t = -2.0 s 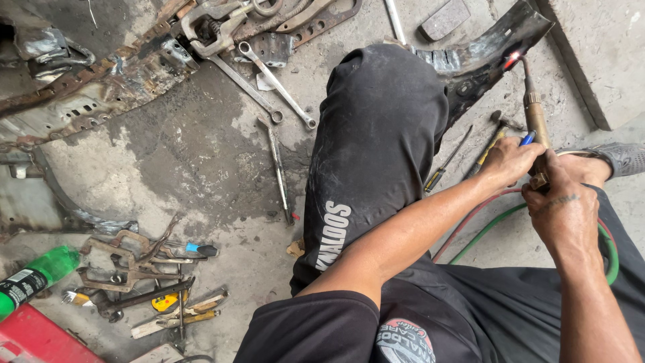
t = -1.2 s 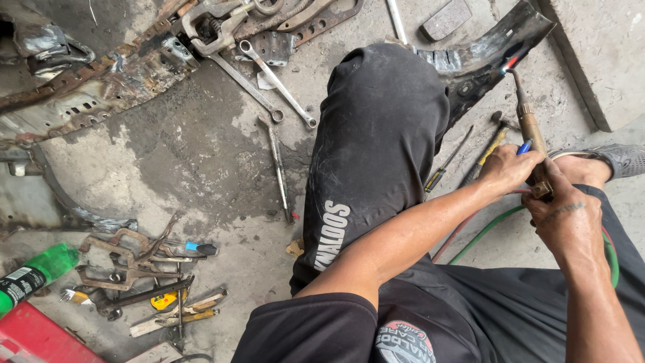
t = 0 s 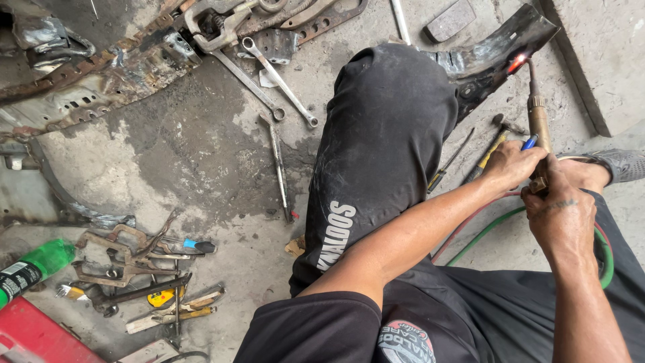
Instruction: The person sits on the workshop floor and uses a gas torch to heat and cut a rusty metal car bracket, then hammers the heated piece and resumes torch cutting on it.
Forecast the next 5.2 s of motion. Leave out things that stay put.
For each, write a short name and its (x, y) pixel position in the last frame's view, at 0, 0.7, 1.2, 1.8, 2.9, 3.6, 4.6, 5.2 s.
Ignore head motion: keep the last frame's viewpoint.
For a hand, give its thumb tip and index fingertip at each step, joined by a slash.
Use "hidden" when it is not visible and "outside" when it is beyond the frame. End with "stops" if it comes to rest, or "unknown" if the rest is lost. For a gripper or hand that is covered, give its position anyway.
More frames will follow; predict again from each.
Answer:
brass gas torch: (538, 121) (537, 124) (534, 130) (531, 131) (536, 123) (534, 125) (530, 132) (532, 127)

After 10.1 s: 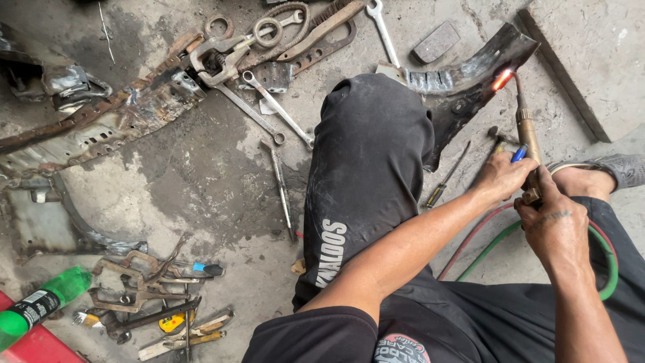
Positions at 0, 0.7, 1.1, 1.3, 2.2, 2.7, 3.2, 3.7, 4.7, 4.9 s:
brass gas torch: (527, 134) (525, 137) (525, 137) (520, 146) (524, 137) (524, 137) (523, 139) (519, 148) stops
blue lighter: (519, 153) (517, 157) (516, 158) (514, 162) (515, 157) (515, 157) (512, 158) (509, 167) stops
left hand: (534, 163)/(524, 176) (533, 166)/(523, 178) (532, 169)/(525, 180) (529, 170)/(521, 180) (532, 167)/(521, 179) (531, 167)/(520, 179) (528, 169)/(518, 181) (526, 177)/(513, 188) stops
right hand: (520, 206)/(537, 163) (519, 208)/(537, 168) (521, 210)/(539, 170) (517, 214)/(534, 177) (519, 210)/(539, 171) (517, 209)/(538, 168) (515, 211)/(538, 172) (517, 220)/(538, 181) stops

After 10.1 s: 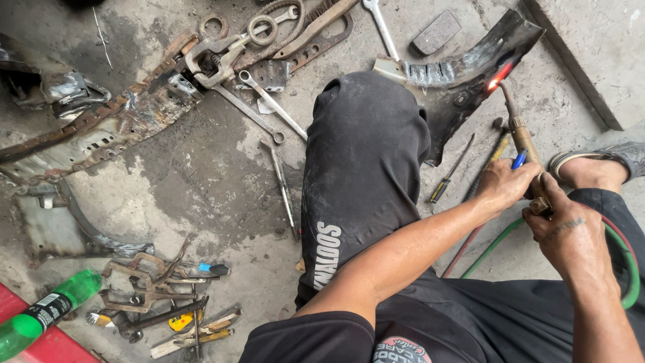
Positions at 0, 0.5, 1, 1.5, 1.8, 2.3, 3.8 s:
brass gas torch: (522, 140) (522, 143) (529, 131) (527, 135) (530, 130) (529, 130) (611, 103)
blue lighter: (519, 160) (518, 163) (523, 152) (522, 155) (521, 151) (522, 152) (523, 132)
left hand: (539, 168)/(526, 184) (539, 170)/(526, 187) (541, 160)/(528, 174) (540, 164)/(528, 178) (540, 161)/(529, 173) (539, 162)/(528, 174) (525, 138)/(528, 114)
right hand: (530, 215)/(544, 175) (527, 216)/(545, 176) (527, 207)/(546, 164) (527, 210)/(545, 168) (520, 202)/(548, 165) (519, 200)/(546, 163) (559, 126)/(586, 116)

